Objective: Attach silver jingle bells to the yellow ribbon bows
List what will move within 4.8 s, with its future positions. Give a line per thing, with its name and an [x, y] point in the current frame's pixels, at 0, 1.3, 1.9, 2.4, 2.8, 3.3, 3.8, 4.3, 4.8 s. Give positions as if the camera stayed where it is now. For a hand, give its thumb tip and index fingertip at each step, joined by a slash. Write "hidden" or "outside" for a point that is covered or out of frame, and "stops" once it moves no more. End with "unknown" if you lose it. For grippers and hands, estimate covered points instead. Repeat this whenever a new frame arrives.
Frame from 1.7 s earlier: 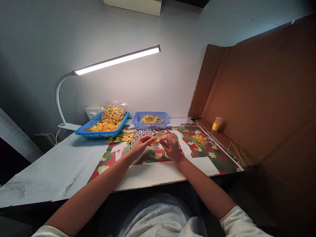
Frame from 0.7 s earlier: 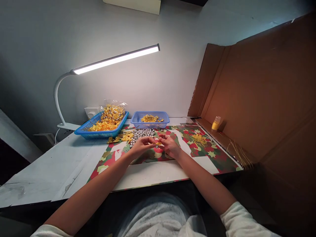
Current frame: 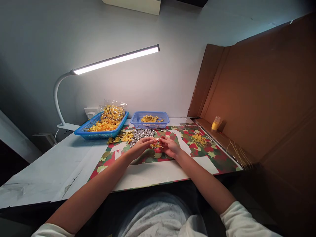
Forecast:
left hand: [156, 141]/[156, 143] [131, 145]/[133, 144] [134, 157]/[134, 155] [128, 137]/[127, 139] [133, 140]/[132, 142] [149, 150]/[146, 153] [150, 146]/[147, 151] stops
right hand: [159, 138]/[162, 137] [166, 136]/[166, 138] [142, 155]/[139, 153] [148, 154]/[148, 155] [146, 153]/[147, 154] [152, 146]/[152, 148] [154, 142]/[153, 141] [165, 134]/[164, 136] [152, 141]/[153, 144]

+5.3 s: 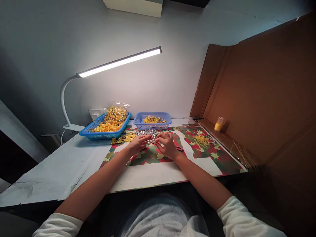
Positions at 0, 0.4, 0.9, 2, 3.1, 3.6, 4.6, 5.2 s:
left hand: [152, 137]/[152, 139] [157, 143]/[155, 145] [156, 140]/[154, 143] [155, 144]/[152, 147] [154, 141]/[152, 144] [155, 143]/[152, 146] stops

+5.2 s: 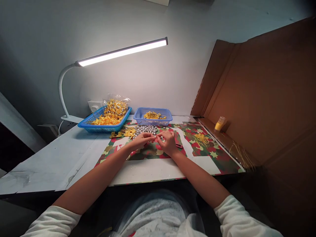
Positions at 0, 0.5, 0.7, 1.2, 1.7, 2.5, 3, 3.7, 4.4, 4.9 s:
left hand: [156, 138]/[153, 142] [154, 134]/[150, 138] [155, 136]/[151, 140] [156, 139]/[152, 143] [156, 138]/[151, 143] [155, 136]/[150, 140] [156, 138]/[151, 142] [155, 137]/[149, 141] [154, 136]/[148, 139] [152, 134]/[145, 138]
right hand: [158, 137]/[157, 140] [157, 139]/[156, 142] [161, 135]/[157, 137] [157, 138]/[155, 144] [157, 138]/[157, 143] [160, 138]/[157, 145] [156, 140]/[155, 143] [159, 141]/[159, 145] [159, 141]/[158, 145] [158, 140]/[157, 143]

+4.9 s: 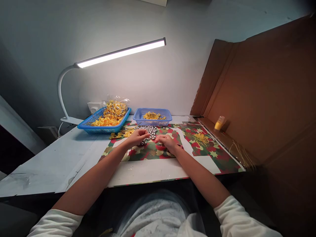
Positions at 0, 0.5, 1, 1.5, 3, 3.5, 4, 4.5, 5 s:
red-handled thread snips: [179, 145] [179, 145] [179, 145] [179, 145] [179, 145] [179, 145] [174, 143] [162, 136] [162, 136]
silver jingle bell: [153, 138] [153, 138] [153, 138] [153, 138] [163, 142] [164, 142] hidden hidden hidden
left hand: [152, 135]/[145, 139] [150, 135]/[144, 138] [150, 133]/[143, 137] [150, 133]/[143, 137] [157, 141]/[160, 141] [159, 139]/[154, 141] [157, 134]/[152, 139] stops
right hand: [157, 140]/[157, 144] [155, 140]/[157, 143] [156, 139]/[155, 143] [157, 140]/[157, 144] [158, 141]/[158, 145] [158, 140]/[159, 144] [170, 148]/[176, 144] [161, 135]/[163, 138] [159, 135]/[161, 139]

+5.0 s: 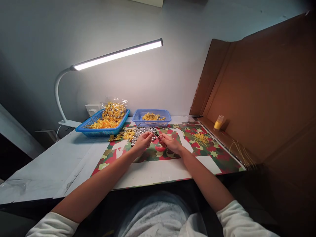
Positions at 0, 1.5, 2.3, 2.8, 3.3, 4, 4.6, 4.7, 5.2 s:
red-handled thread snips: [161, 138] [170, 140] stops
yellow ribbon bow: hidden hidden [132, 136] [145, 132] [159, 133] [157, 131] [156, 135] [155, 134] [153, 137]
left hand: [155, 133]/[152, 138] [167, 153]/[167, 157] [133, 140]/[131, 138] [143, 131]/[143, 131] [199, 185]/[214, 170] [238, 232]/[262, 221] [157, 138]/[157, 134] [158, 138]/[158, 132] [155, 136]/[155, 136]

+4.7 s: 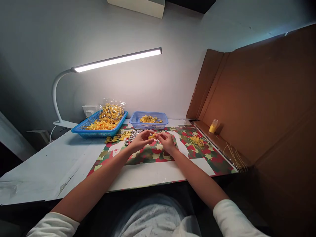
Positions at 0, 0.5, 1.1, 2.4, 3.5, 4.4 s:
yellow ribbon bow: [153, 136] [150, 139] [153, 118] [143, 110] [152, 134] [151, 136]
left hand: [155, 140]/[155, 134] [152, 138]/[152, 138] [151, 117]/[152, 118] [142, 108]/[143, 107] [150, 137]/[151, 131] [150, 139]/[151, 132]
right hand: [157, 135]/[155, 136] [157, 134]/[157, 137] [84, 197]/[55, 185] [93, 234]/[105, 202] [156, 132]/[157, 135] [154, 137]/[154, 140]

